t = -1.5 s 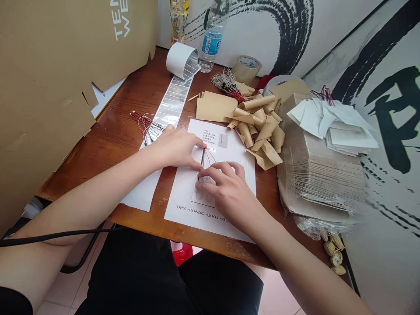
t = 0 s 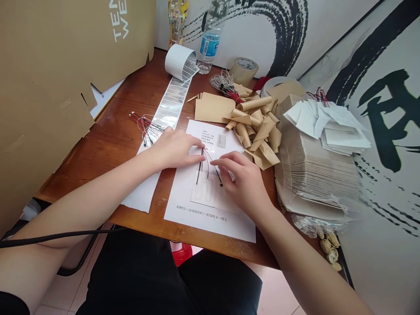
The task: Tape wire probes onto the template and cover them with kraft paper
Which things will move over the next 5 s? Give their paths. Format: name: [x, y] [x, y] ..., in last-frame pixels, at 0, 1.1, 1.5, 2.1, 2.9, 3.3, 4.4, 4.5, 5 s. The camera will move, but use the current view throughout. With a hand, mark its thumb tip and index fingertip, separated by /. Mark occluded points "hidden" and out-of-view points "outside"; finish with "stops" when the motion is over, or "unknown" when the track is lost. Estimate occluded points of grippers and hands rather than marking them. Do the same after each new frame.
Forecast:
left hand: [205, 158]/[203, 147] [204, 155]/[202, 147] [204, 155]/[202, 147] [199, 147]/[202, 147] [203, 149]/[202, 147] [207, 152]/[201, 147] [205, 155]/[201, 148] [206, 156]/[202, 147] [205, 160]/[202, 147]
right hand: [222, 167]/[208, 167] [205, 182]/[213, 184] [215, 175]/[215, 180] [214, 175]/[209, 180] [207, 178]/[203, 182] [205, 180]/[203, 184] [203, 181]/[200, 187] [204, 181]/[201, 187] [207, 183]/[203, 188]

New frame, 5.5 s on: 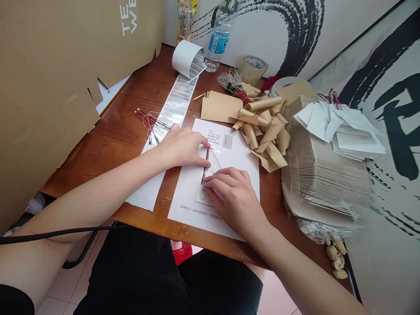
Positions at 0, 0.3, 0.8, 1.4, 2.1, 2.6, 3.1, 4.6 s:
left hand: [211, 165]/[207, 147] [210, 167]/[207, 147] [210, 167]/[207, 147] [211, 165]/[207, 147] [211, 153]/[207, 147] [206, 146]/[207, 147] [211, 149]/[207, 146] [210, 170]/[208, 148]

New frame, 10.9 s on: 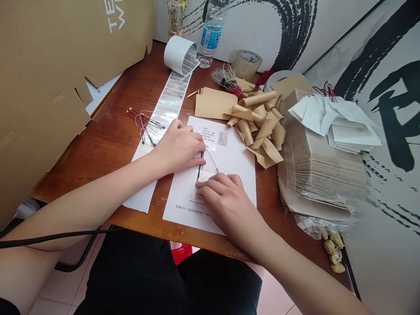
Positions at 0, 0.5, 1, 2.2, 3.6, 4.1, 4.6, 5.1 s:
left hand: [204, 158]/[199, 156] [204, 159]/[203, 155] [202, 170]/[197, 164] [200, 174]/[196, 166] stops
right hand: [203, 192]/[200, 197] [204, 192]/[199, 197] [203, 193]/[200, 196] [203, 192]/[195, 195] [206, 197]/[199, 197] [217, 197]/[212, 197] [211, 202]/[202, 206] [209, 206]/[194, 205]

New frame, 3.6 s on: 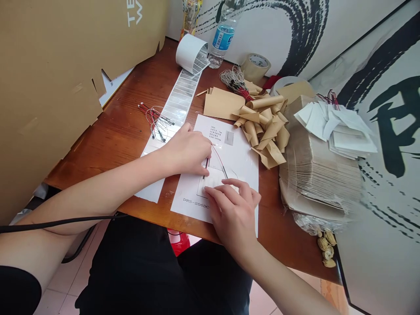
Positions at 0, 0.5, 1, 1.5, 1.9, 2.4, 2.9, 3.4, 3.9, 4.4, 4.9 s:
left hand: [208, 171]/[202, 162] [207, 170]/[201, 163] [209, 170]/[203, 162] [210, 170]/[204, 162] [210, 177]/[202, 163] [208, 177]/[201, 163] [207, 181]/[202, 163] [207, 181]/[202, 165] stops
right hand: [214, 190]/[207, 191] [225, 191]/[220, 191] [218, 196]/[209, 198] [216, 199]/[202, 197] [213, 199]/[203, 201] [212, 200]/[201, 201] [213, 200]/[202, 202] [212, 199]/[206, 202] [214, 200]/[206, 202] [215, 200]/[206, 203] [213, 199]/[209, 205]

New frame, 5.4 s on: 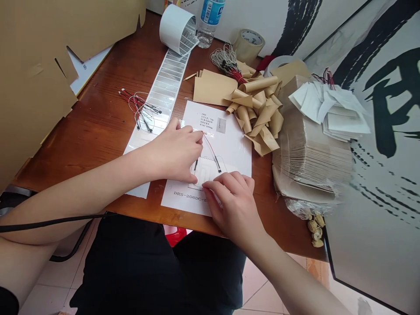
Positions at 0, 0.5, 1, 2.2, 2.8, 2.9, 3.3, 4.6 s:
right hand: [207, 186]/[204, 191] [206, 181]/[203, 187] [204, 183]/[202, 187] [205, 181]/[204, 185] [204, 180]/[203, 185] [204, 179]/[203, 185] [204, 179]/[204, 187] [208, 175]/[206, 181]

